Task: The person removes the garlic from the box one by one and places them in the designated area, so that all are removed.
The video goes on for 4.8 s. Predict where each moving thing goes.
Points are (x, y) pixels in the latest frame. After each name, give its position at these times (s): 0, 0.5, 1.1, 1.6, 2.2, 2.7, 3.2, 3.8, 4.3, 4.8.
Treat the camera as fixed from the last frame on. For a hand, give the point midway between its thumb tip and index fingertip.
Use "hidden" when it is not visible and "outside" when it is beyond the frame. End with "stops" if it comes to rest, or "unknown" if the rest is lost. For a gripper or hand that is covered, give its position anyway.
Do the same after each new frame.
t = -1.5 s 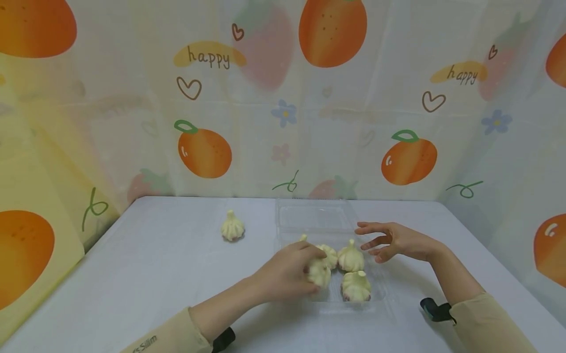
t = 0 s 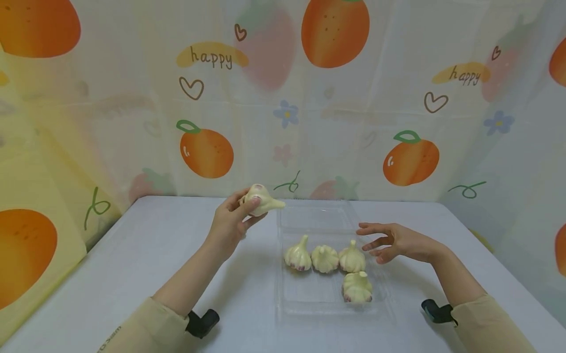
white garlic bulb: (259, 200) (231, 187) (206, 195) (205, 206) (206, 218) (207, 225) (207, 227) (205, 228) (202, 228) (200, 232)
left hand: (254, 195) (223, 185) (201, 194) (200, 207) (205, 220) (205, 226) (204, 227) (202, 226) (198, 215) (197, 209)

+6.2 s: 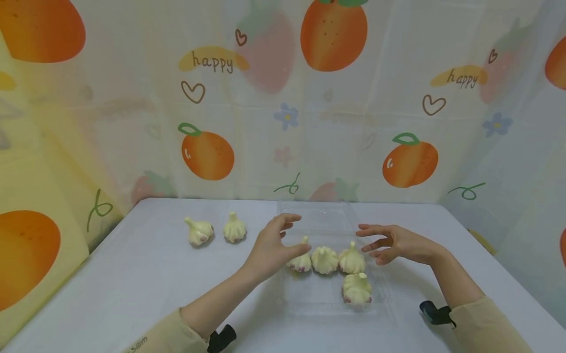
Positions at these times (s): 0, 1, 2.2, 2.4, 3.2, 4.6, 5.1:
white garlic bulb: (356, 289) (356, 289) (357, 288) (357, 289) (357, 293) (303, 241) (250, 225)
left hand: (300, 232) (352, 274) (352, 290) (352, 290) (355, 289) (300, 234) (246, 217)

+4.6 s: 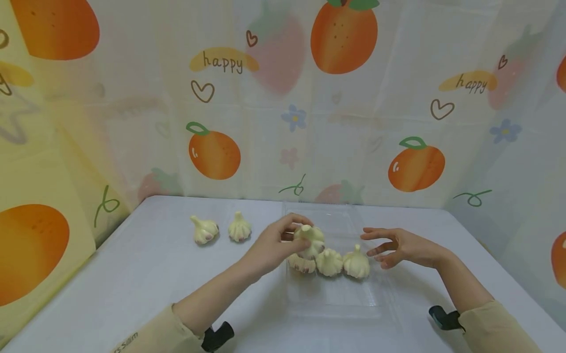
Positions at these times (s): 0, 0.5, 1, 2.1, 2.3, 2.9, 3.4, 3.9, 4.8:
white garlic bulb: (310, 242) (257, 224) (220, 206) (168, 209) (169, 216) (173, 228) stops
left hand: (307, 235) (253, 217) (216, 197) (161, 202) (162, 208) (165, 219) (168, 221) (168, 221) (170, 217)

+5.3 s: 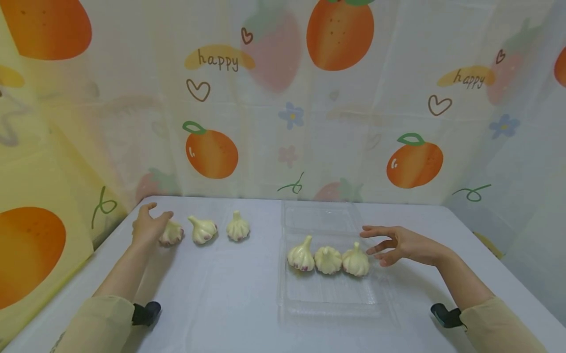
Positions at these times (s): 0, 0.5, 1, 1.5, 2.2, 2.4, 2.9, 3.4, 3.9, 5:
left hand: (157, 207) (176, 194) (227, 198) (263, 218) (297, 229) (303, 232) (307, 240) (305, 244) (304, 248) (304, 249)

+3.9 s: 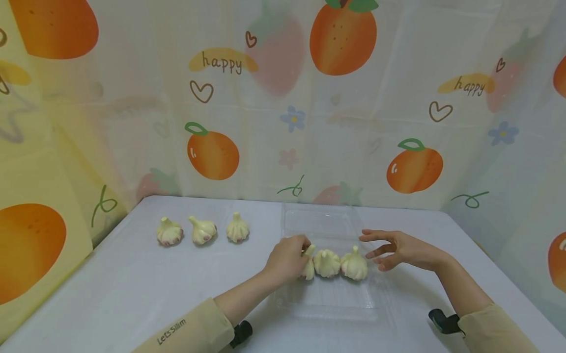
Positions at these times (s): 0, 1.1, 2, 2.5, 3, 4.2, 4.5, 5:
white garlic bulb: (304, 265) (304, 265) (293, 248) (267, 243) (247, 240) (230, 249) stops
left hand: (303, 251) (304, 251) (292, 233) (266, 228) (246, 225) (227, 234) (228, 237) (228, 240)

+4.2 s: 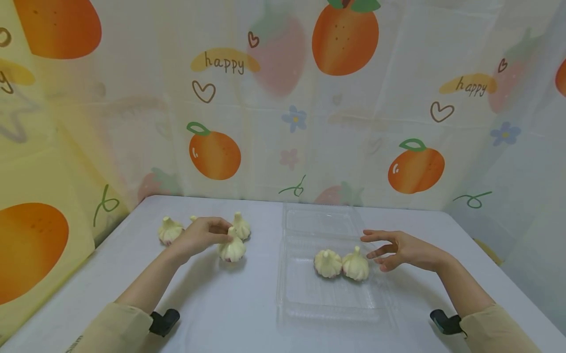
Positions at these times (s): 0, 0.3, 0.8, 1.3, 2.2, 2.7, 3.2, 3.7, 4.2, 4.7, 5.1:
left hand: (229, 234) (230, 236) (229, 239) (229, 243) (228, 241) (229, 242) (227, 233) (230, 219) (263, 223) (291, 234) (308, 241)

